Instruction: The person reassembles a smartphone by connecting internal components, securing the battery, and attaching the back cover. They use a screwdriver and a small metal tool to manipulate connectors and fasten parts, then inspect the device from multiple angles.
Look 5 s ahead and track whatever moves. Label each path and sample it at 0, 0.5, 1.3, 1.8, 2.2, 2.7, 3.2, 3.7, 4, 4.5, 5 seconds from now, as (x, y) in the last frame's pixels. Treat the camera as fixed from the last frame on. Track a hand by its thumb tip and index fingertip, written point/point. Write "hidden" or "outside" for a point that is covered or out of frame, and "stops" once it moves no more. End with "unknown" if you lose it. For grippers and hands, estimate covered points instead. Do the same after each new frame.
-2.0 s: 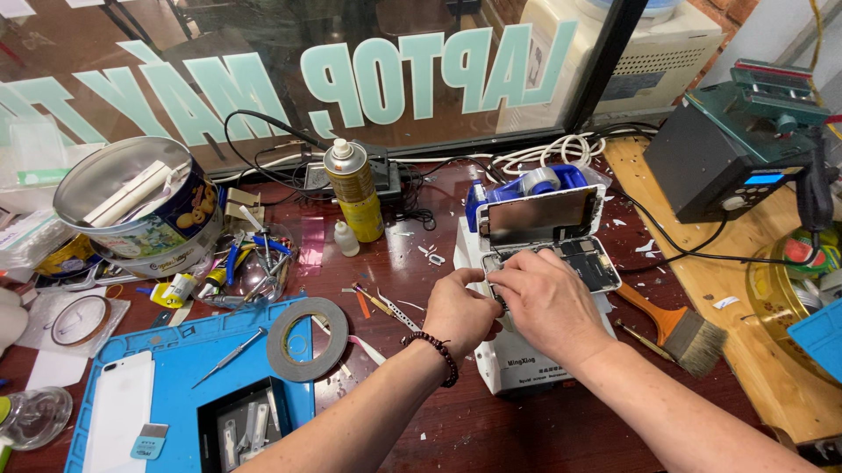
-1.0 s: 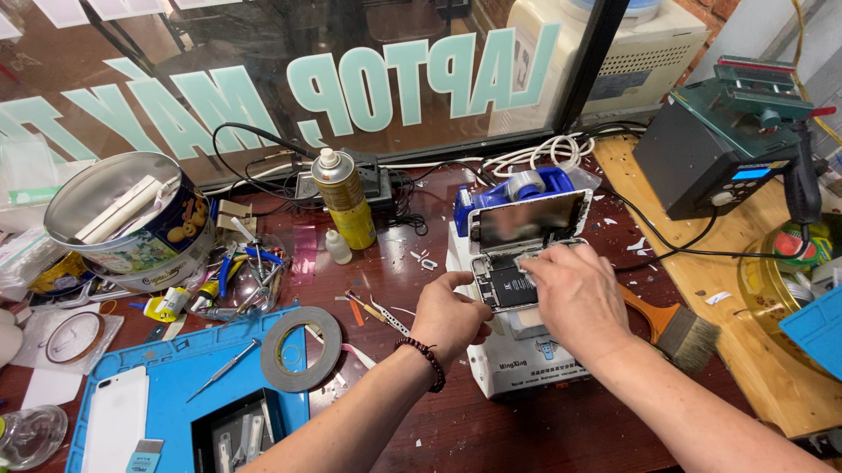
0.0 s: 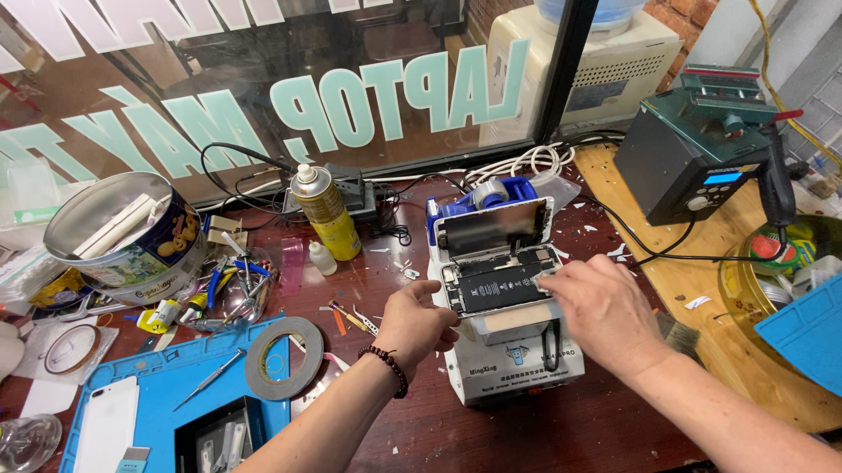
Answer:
white smartphone: (503, 280) (496, 275) (506, 272) (504, 269) (508, 274) (506, 274) (500, 275) (505, 271) (484, 246) (578, 216) (531, 199)
blue tape dispenser: (482, 202) (482, 202) (482, 202) (482, 202) (482, 202) (482, 202) (482, 202) (482, 202) (482, 202) (501, 207) (370, 220)
small crumpled grey wipe: (543, 280) (510, 283) (594, 335) stops
left hand: (453, 319)/(439, 286) (455, 316)/(441, 286) (425, 246)/(431, 252) (435, 230)/(457, 247) (443, 242)/(464, 259) (453, 273)/(453, 255) (452, 271)/(451, 259) (449, 250)/(458, 242) (413, 171)/(475, 185) (492, 232)/(477, 195) (375, 241)/(347, 215)
right hand: (556, 295)/(542, 283) (531, 292)/(514, 286) (578, 210)/(572, 183) (553, 201)/(550, 192) (578, 241)/(572, 230) (578, 297)/(572, 276) (540, 302)/(498, 248) (543, 304)/(506, 236) (507, 305)/(497, 234) (599, 239)/(568, 216) (543, 216)/(516, 209)

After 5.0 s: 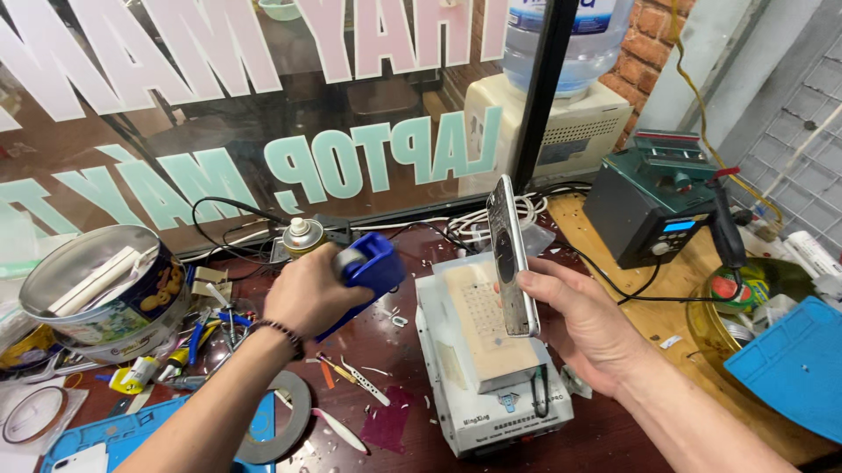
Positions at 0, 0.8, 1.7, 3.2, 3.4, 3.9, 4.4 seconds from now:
white smartphone: (512, 258) (429, 279) (435, 296) (410, 309) (417, 310) (426, 315) (435, 313)
blue tape dispenser: (362, 276) (271, 321) hidden (274, 318) stops
left hand: (367, 297)/(340, 271) (289, 312)/(263, 312) (301, 218)/(328, 233) (332, 219)/(396, 223) (340, 221)/(404, 225) (342, 223)/(414, 229) (355, 216)/(425, 230)
right hand: (524, 276)/(499, 267) (423, 289)/(412, 284) (428, 312)/(437, 284) (400, 364)/(416, 274) (408, 366)/(422, 277) (435, 362)/(433, 284) (474, 327)/(442, 287)

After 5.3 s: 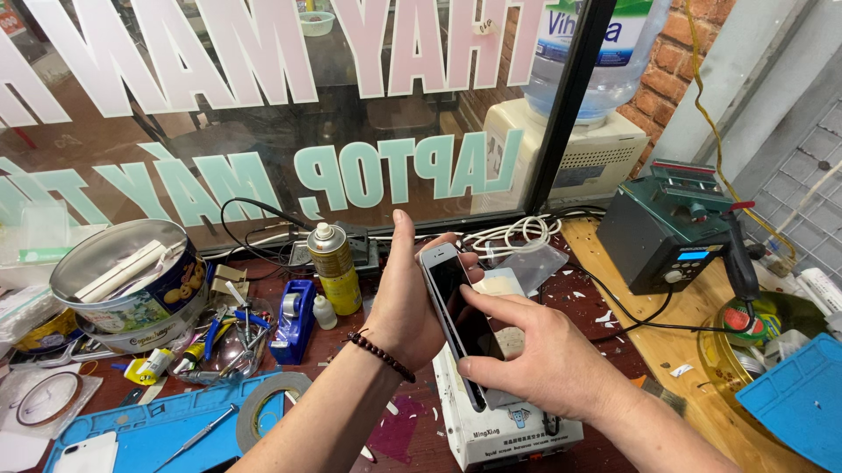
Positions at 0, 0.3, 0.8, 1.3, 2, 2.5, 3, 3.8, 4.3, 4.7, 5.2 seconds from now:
white smartphone: (464, 318) (463, 328) (459, 343) (469, 327) (480, 351) (476, 329) (529, 323) (502, 306) (502, 315) (495, 305) (499, 305)
left hand: (393, 216)/(459, 233) (445, 232)/(459, 244) (447, 268)/(448, 258) (440, 283)/(457, 262) (451, 323)/(454, 312) (429, 309)/(437, 299) (486, 296)/(477, 261) (464, 257)/(477, 258) (489, 292)/(491, 290) (461, 277)/(466, 277) (445, 278)/(455, 279)
right hand: (468, 369)/(467, 290) (466, 368)/(460, 284) (455, 383)/(453, 299) (497, 327)/(481, 327) (503, 333)/(502, 338) (535, 315)/(524, 314) (537, 300)/(531, 294) (519, 291)/(507, 283) (508, 301)/(498, 295) (506, 300)/(495, 277) (529, 303)/(521, 276)

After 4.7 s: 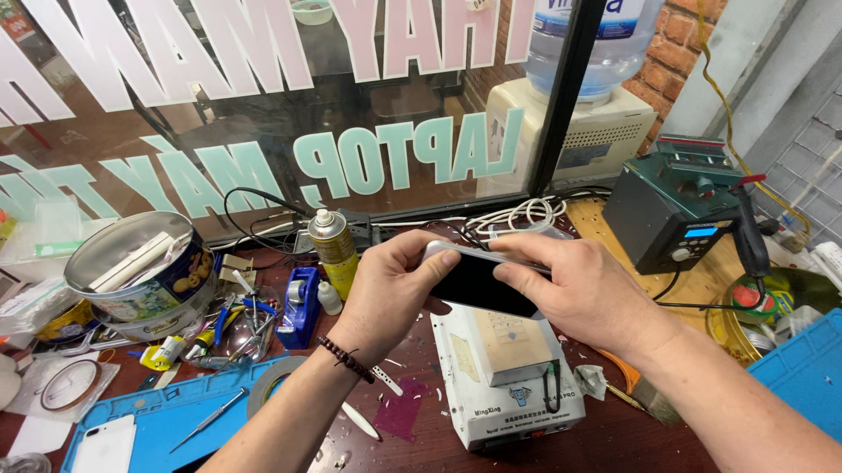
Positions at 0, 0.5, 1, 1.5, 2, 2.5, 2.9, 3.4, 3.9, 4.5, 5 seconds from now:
white smartphone: (487, 280) (491, 281) (500, 318) (516, 322) (520, 299) (521, 301) (511, 293) (492, 293) (510, 288) (515, 301) (514, 312)
left hand: (451, 254)/(458, 253) (437, 255)/(448, 257) (464, 296)/(470, 298) (496, 323)/(495, 314) (503, 289)/(513, 296) (502, 316)/(515, 307) (499, 312)/(499, 300) (481, 251)/(516, 268) (496, 297)/(509, 280) (494, 293)/(511, 291) (499, 305)/(513, 301)
right hand: (496, 275)/(486, 253) (521, 277)/(513, 252) (530, 294)/(521, 274) (562, 296)/(544, 290) (553, 304)/(542, 319) (552, 318)/(556, 335) (542, 312)/(542, 324) (507, 341)/(517, 314) (547, 294)/(533, 296) (542, 292)/(525, 300) (536, 294)/(521, 302)

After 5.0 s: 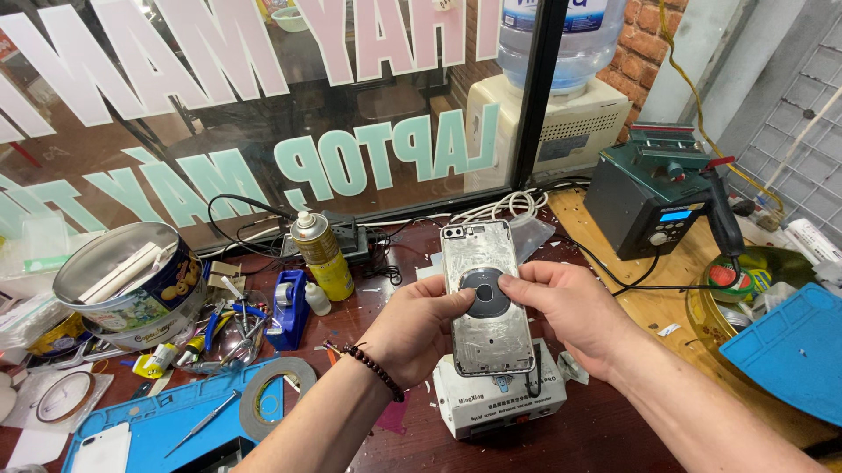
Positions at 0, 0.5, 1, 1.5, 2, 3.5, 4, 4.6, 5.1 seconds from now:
white smartphone: (485, 297) (485, 319) (499, 323) (483, 287) (488, 277) (488, 287) (495, 289) (496, 286) (523, 269)
left hand: (470, 291)/(484, 287) (462, 299)/(480, 300) (475, 324)/(485, 329) (473, 320)/(473, 305) (490, 317)/(485, 303) (470, 294)/(474, 307) (486, 314)/(490, 312) (484, 311)/(488, 313) (456, 325)/(455, 328)
right hand: (505, 279)/(493, 288) (511, 295)/(498, 312) (527, 302)/(508, 324) (517, 297)/(506, 312) (523, 307)/(506, 306) (523, 307)/(512, 314) (531, 309)/(520, 316) (532, 307)/(521, 313) (557, 290)/(546, 296)

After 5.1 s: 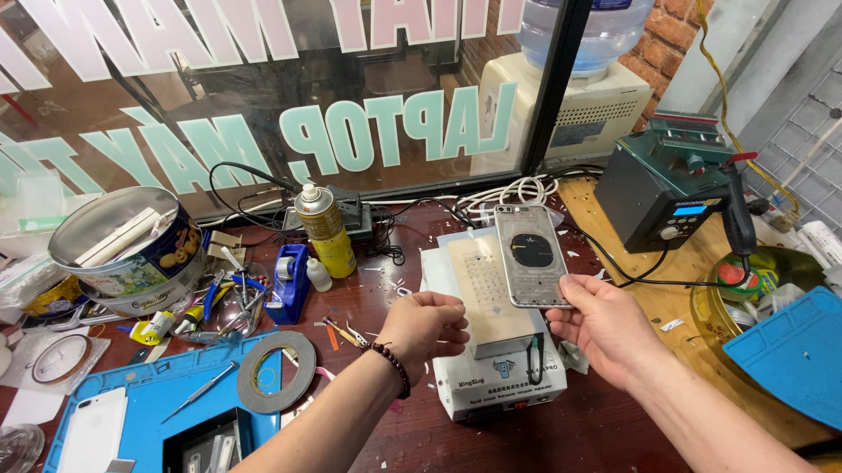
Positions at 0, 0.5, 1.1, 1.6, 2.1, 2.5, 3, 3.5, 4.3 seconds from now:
white smartphone: (533, 256) (503, 274) (502, 280) (511, 271) (517, 228) (476, 231) (473, 238) (496, 237) (485, 269)
left hand: (462, 309)/(460, 312) (499, 308)/(503, 311) (494, 313)/(495, 320) (501, 302)/(498, 309) (493, 232)/(508, 255) (481, 227)/(501, 235) (476, 241)/(494, 240) (485, 235)/(485, 237) (440, 281)/(437, 269)
right hand: (567, 279)/(554, 285) (540, 299)/(525, 300) (537, 302)/(524, 307) (547, 290)/(533, 295) (556, 233)/(561, 226) (514, 264)/(525, 235) (534, 259)/(515, 274) (532, 272)/(529, 256) (478, 300)/(503, 260)

